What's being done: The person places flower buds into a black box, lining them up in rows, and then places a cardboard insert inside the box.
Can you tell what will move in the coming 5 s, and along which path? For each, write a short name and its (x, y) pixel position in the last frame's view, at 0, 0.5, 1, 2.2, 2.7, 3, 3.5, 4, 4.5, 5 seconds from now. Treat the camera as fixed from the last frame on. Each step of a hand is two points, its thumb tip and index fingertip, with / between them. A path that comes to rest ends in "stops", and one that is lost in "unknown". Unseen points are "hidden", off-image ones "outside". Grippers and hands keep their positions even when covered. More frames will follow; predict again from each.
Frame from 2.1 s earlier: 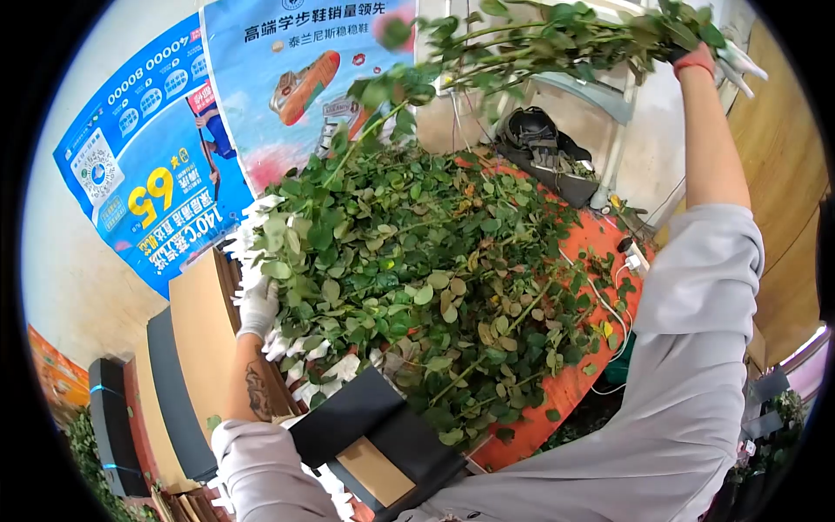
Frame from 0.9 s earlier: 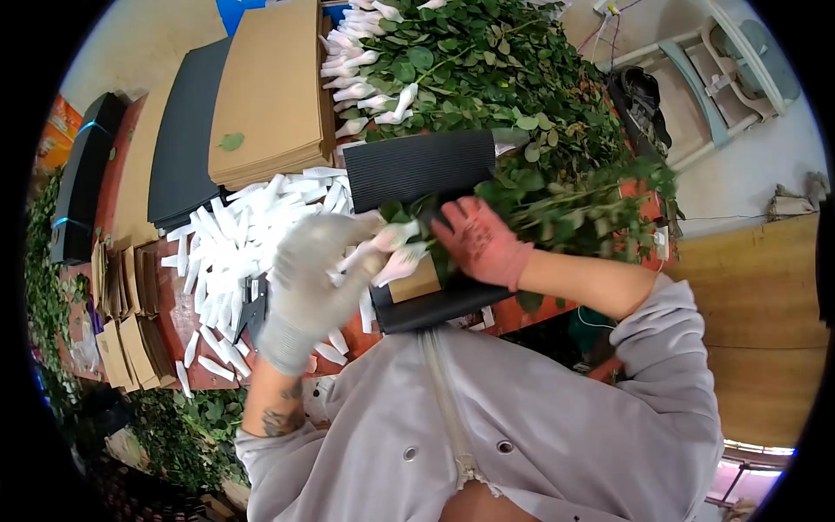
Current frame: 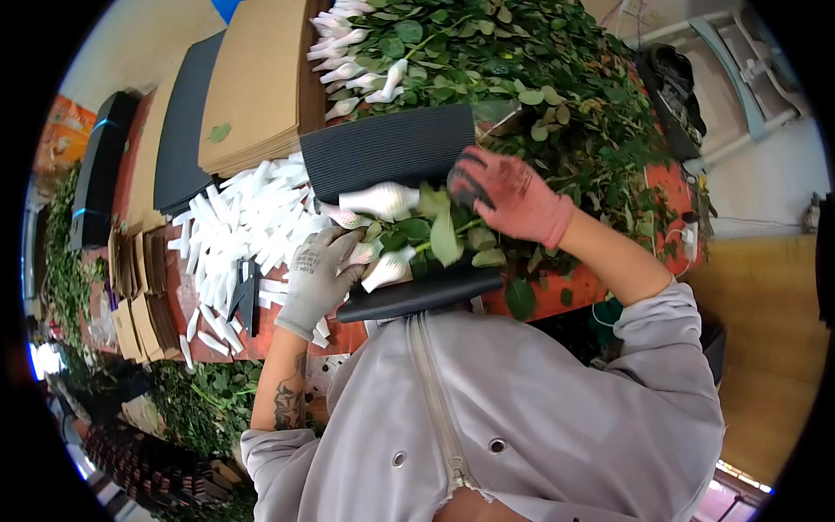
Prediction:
bunch of pink roses: (483, 228) (468, 223) (460, 220) (475, 227) (470, 225) (472, 223) stops
white mesh bud sleeve: hidden hidden (348, 262) (358, 271) (348, 276) (362, 264) (379, 258) (380, 260) (370, 260) (370, 260)
white mesh bud sleeve: hidden hidden (350, 239) (362, 246) (382, 240) stops
left hand: (359, 268)/(358, 233) (341, 265)/(340, 239) (342, 247)/(339, 232) (362, 254)/(359, 238) (342, 292)/(337, 280) (351, 274)/(350, 258) (364, 267)/(364, 256) (367, 269)/(367, 251) (350, 234)/(348, 219) (335, 253)/(340, 255)
right hand: (472, 208)/(454, 177) (457, 212)/(445, 187) (421, 229)/(406, 201) (393, 245)/(375, 235) (409, 259)/(395, 230) (420, 247)/(406, 216) (415, 242)/(411, 224) (432, 273)/(429, 250) (416, 280)/(422, 259) (414, 283)/(421, 259)

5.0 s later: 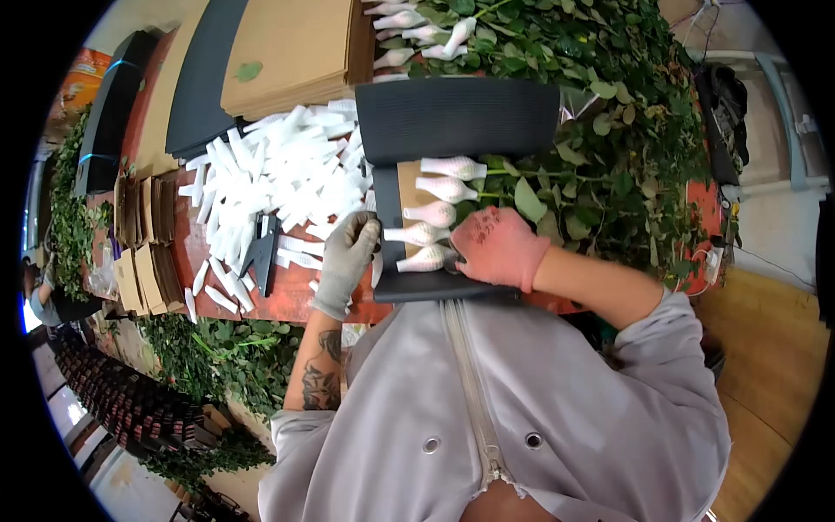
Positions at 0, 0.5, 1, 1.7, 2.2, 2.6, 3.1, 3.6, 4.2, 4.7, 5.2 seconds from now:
white mesh bud sleeve: (423, 260) (423, 260) (423, 260) (423, 260) (430, 263) (392, 293) hidden hidden hidden hidden hidden
left hand: (374, 219)/(378, 222) (374, 205)/(373, 211) (398, 228)/(395, 234) (374, 254)/(368, 244) (378, 268)/(370, 267) (373, 282)/(375, 251) (439, 297)/(432, 269) (376, 249)/(370, 240) (425, 263)/(414, 231) (416, 262)/(409, 231) (411, 262)/(404, 242)
right hand: (459, 266)/(470, 241) (450, 268)/(467, 246) (462, 261)/(467, 242) (462, 263)/(463, 242) (461, 264)/(464, 244) (461, 263)/(464, 241) (462, 247)/(467, 231) (467, 236)/(471, 232) (461, 261)/(468, 240) (458, 253)/(466, 232) (456, 227)/(463, 204)

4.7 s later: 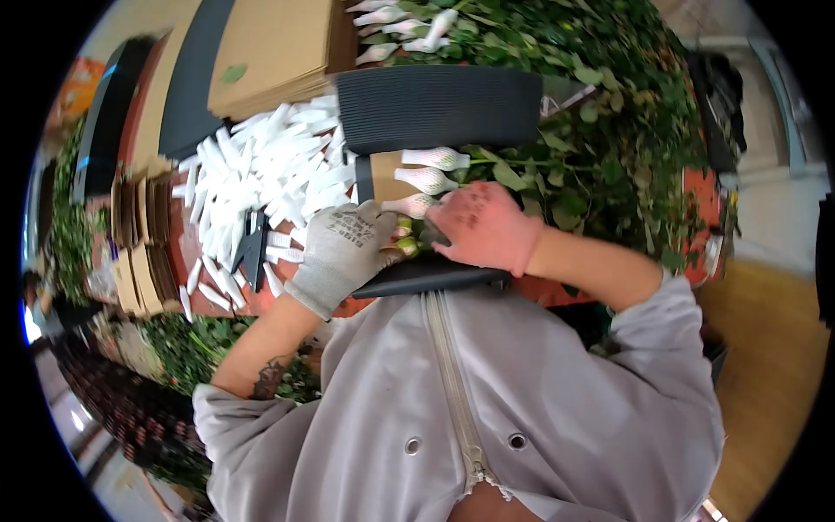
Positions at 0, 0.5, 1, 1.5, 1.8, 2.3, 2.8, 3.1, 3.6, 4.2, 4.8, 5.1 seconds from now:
white mesh bud sleeve: (411, 205) (398, 197) (383, 204) (385, 207) (385, 207) (390, 206) hidden hidden hidden hidden hidden hidden
white mesh bud sleeve: (425, 180) (425, 180) (425, 180) (425, 180) (425, 180) (425, 180) (425, 180) (401, 173) (380, 186) (388, 185) hidden hidden
left hand: (395, 253)/(388, 222) (391, 252)/(385, 233) (393, 253)/(386, 234) (409, 257)/(400, 237) (398, 249)/(397, 227) (364, 220)/(359, 209) (360, 231)/(373, 206) (388, 231)/(400, 214) (389, 239)/(399, 226) (368, 192)/(367, 177) (377, 214)/(384, 177) (404, 227)/(402, 184)
right hand: (438, 242)/(446, 221) (436, 216)/(442, 192) (428, 208)/(418, 191) (441, 210)/(432, 191) (441, 215)/(422, 191) (438, 211)/(419, 189) (439, 215)/(419, 195) (443, 211)/(431, 177) (425, 191)/(403, 172) (432, 193)/(411, 173) (434, 196)/(418, 173) (478, 171)/(466, 148)

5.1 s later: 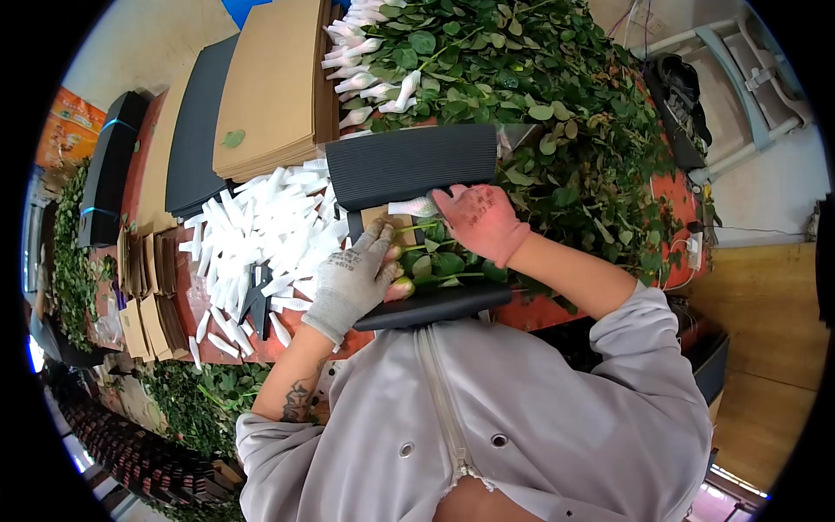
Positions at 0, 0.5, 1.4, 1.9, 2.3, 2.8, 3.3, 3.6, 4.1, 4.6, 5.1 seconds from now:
bunch of pink roses: (493, 235) (483, 230) (484, 235) (476, 246) (479, 239) (482, 239) (471, 238) (467, 233) stops
white mesh bud sleeve: (412, 207) (384, 208) (371, 215) hidden hidden hidden hidden hidden hidden hidden hidden
left hand: (392, 268)/(387, 232) (393, 273)/(386, 233) (361, 217)/(350, 225) (306, 229)/(304, 243) (373, 252)/(376, 227) (383, 256)/(375, 230) (383, 275)/(376, 231) (379, 282)/(375, 249) (387, 301)/(387, 293) (370, 286)/(377, 272) (383, 296)/(377, 274)
right hand: (449, 214)/(437, 195) (428, 221)/(410, 194) (407, 227)/(388, 212) (408, 226)/(391, 215) (407, 227)/(391, 213) (417, 268)/(412, 251) (413, 290)/(420, 272) (413, 290)/(418, 273) (414, 278)/(413, 259) (415, 291)/(420, 271) (417, 282)/(418, 268)

